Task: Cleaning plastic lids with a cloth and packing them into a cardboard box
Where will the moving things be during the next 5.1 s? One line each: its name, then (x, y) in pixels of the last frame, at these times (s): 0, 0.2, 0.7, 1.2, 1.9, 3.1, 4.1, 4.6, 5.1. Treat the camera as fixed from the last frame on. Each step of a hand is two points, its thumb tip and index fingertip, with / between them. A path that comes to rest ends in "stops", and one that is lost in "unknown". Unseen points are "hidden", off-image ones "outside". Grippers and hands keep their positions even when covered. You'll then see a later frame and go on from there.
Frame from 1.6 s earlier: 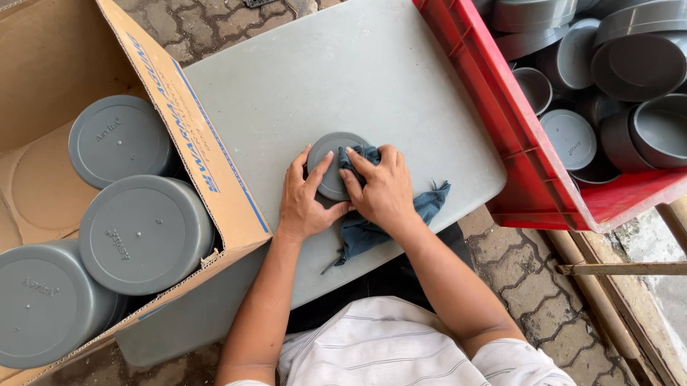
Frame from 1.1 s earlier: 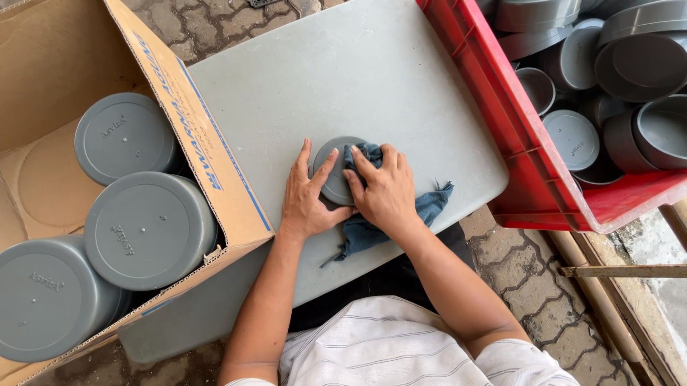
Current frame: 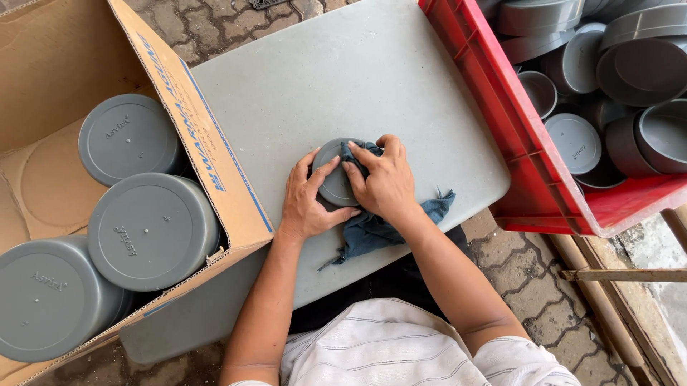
left hand: (357, 214)/(337, 157) (358, 216)/(340, 161) (357, 216)/(341, 162) (351, 207)/(339, 164) (349, 207)/(339, 176) (354, 206)/(335, 158) (354, 210)/(337, 162) (351, 203)/(341, 162) (353, 210)/(345, 170)
right hand: (347, 167)/(352, 146) (349, 154)/(359, 136) (346, 166)/(352, 144) (344, 184)/(354, 161) (347, 188)/(353, 166) (344, 165)/(351, 144) (350, 178)/(352, 155) (346, 183)/(351, 162) (351, 161)/(360, 139)

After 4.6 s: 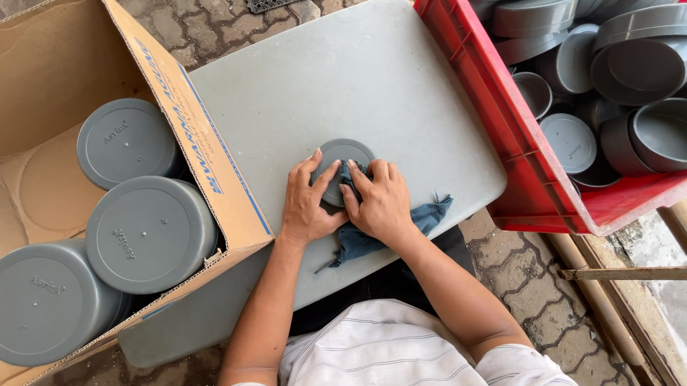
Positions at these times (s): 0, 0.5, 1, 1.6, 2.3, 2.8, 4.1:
dark blue cloth: (383, 223) (382, 219) (382, 220) (379, 230) (370, 227) (369, 234) (367, 228)
left hand: (350, 205)/(339, 163) (352, 211)/(343, 171) (355, 210)/(342, 168) (358, 213)/(341, 164) (361, 216)/(327, 169) (360, 204)/(330, 163) (351, 204)/(335, 169)
right hand: (344, 184)/(349, 163) (349, 162)/(357, 140) (352, 163)/(358, 141) (363, 188)/(365, 163) (369, 178)/(367, 161) (351, 194)/(354, 179) (355, 184)/(355, 171)

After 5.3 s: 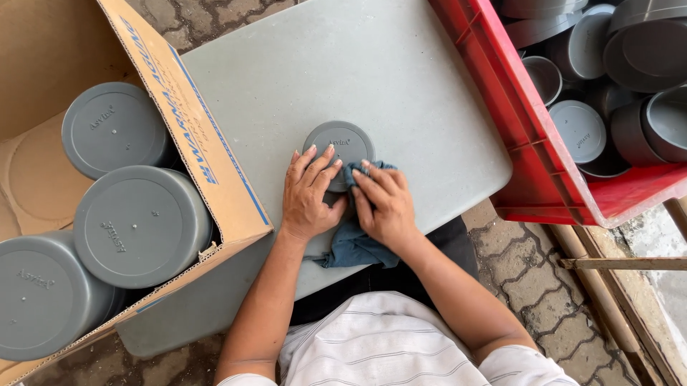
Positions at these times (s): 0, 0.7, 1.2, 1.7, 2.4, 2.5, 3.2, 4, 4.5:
dark blue cloth: (364, 226) (368, 222) (367, 228) (369, 228) (367, 226) (368, 226) (373, 215) stops
right hand: (353, 187)/(352, 172) (356, 168)/(355, 152) (354, 182)/(354, 166) (357, 179)/(355, 165) (358, 178)/(356, 162) (357, 177)/(356, 161) (361, 152)/(360, 137) (352, 167)/(352, 149) (354, 156)/(352, 140)

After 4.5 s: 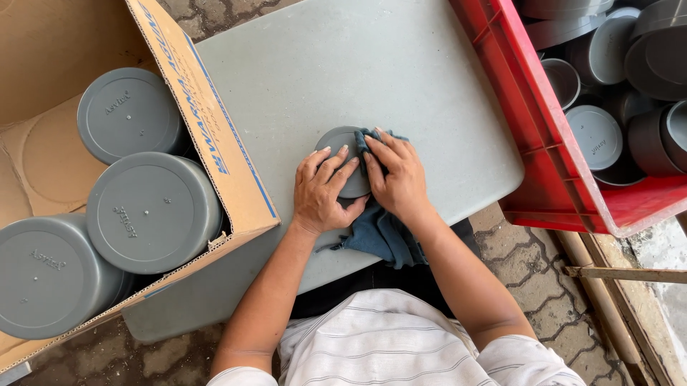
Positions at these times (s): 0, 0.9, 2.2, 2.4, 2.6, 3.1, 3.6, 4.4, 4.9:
round gray plastic lid: (348, 163) (349, 161) (348, 158) (347, 158) (350, 161) (368, 144) (368, 140) (359, 147) (361, 152)
dark blue cloth: (382, 217) (377, 229) (379, 227) (379, 225) (384, 222) (386, 204) (389, 199) (382, 198) (379, 201)
left hand: (365, 196)/(358, 161) (364, 192)/(357, 160) (361, 190)/(350, 148) (362, 192)/(344, 146) (369, 199)/(345, 148) (376, 162)/(367, 122) (385, 164)/(366, 122) (382, 164)/(354, 132) (375, 159)/(366, 134)
right hand: (366, 154)/(364, 138) (366, 179)/(367, 163) (361, 176)/(362, 158) (368, 174)/(373, 150) (384, 164)/(387, 143) (405, 139)/(405, 122) (403, 130)/(405, 113) (396, 144)/(396, 123) (381, 152)/(383, 131)

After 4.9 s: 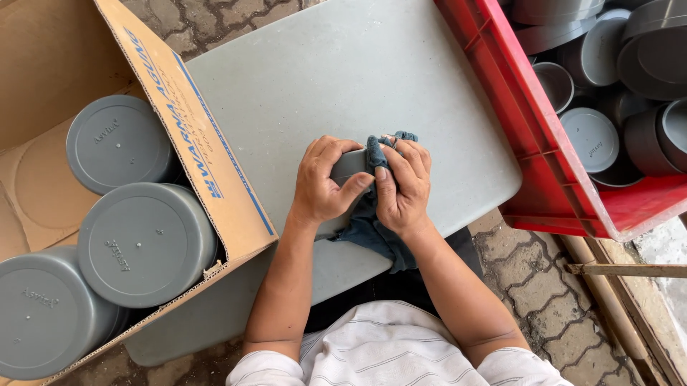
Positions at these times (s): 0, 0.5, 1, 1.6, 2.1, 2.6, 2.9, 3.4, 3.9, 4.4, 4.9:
dark blue cloth: (378, 218) (376, 218) (381, 217) (380, 217) (380, 217) (384, 218) (388, 215) (386, 211) (379, 177) (378, 159) (367, 164)
left hand: (372, 176)/(362, 149) (362, 167)/(367, 159) (335, 153)/(344, 153) (345, 159)/(355, 150) (354, 159)/(347, 149) (384, 187)/(379, 145) (393, 211)/(379, 134) (382, 197)/(367, 134) (364, 174)/(333, 125) (387, 198)/(342, 113) (388, 204)/(344, 121)
right hand: (378, 167)/(379, 146) (370, 168)/(369, 149) (388, 157)/(384, 143) (398, 162)/(391, 145) (398, 164)/(390, 149) (393, 159)/(384, 145) (379, 165)/(382, 144) (388, 160)/(373, 143) (378, 175)/(395, 140) (405, 166)/(410, 147) (374, 200)/(369, 172)

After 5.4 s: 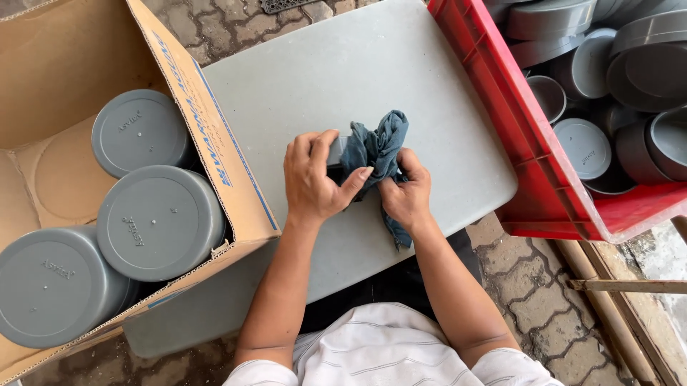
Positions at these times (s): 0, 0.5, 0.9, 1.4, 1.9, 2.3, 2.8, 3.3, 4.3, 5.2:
round gray plastic lid: (346, 166) (352, 172) (347, 167) (343, 158) (366, 167) (368, 168) (349, 167) (346, 166) (347, 168) (345, 179)
dark blue cloth: (379, 157) (360, 143) (361, 144) (364, 137) (396, 161) (396, 161) (374, 165) (375, 166) (381, 183) (367, 191)
left hand: (368, 174)/(337, 135) (357, 157)/(327, 122) (342, 157)/(334, 118) (334, 136)/(330, 120) (358, 127)/(358, 120) (363, 125)/(361, 120) (337, 144)/(335, 133) (334, 136)/(335, 126) (335, 162)/(328, 136) (337, 164)/(345, 151)
right hand: (378, 168)/(385, 165) (373, 174)/(361, 152) (356, 178)/(348, 141) (350, 167)/(344, 146) (190, 383)/(226, 362) outside/(233, 360) (355, 152)/(362, 129) (368, 145)/(375, 135) (387, 144)/(386, 140) (347, 177)/(352, 164)

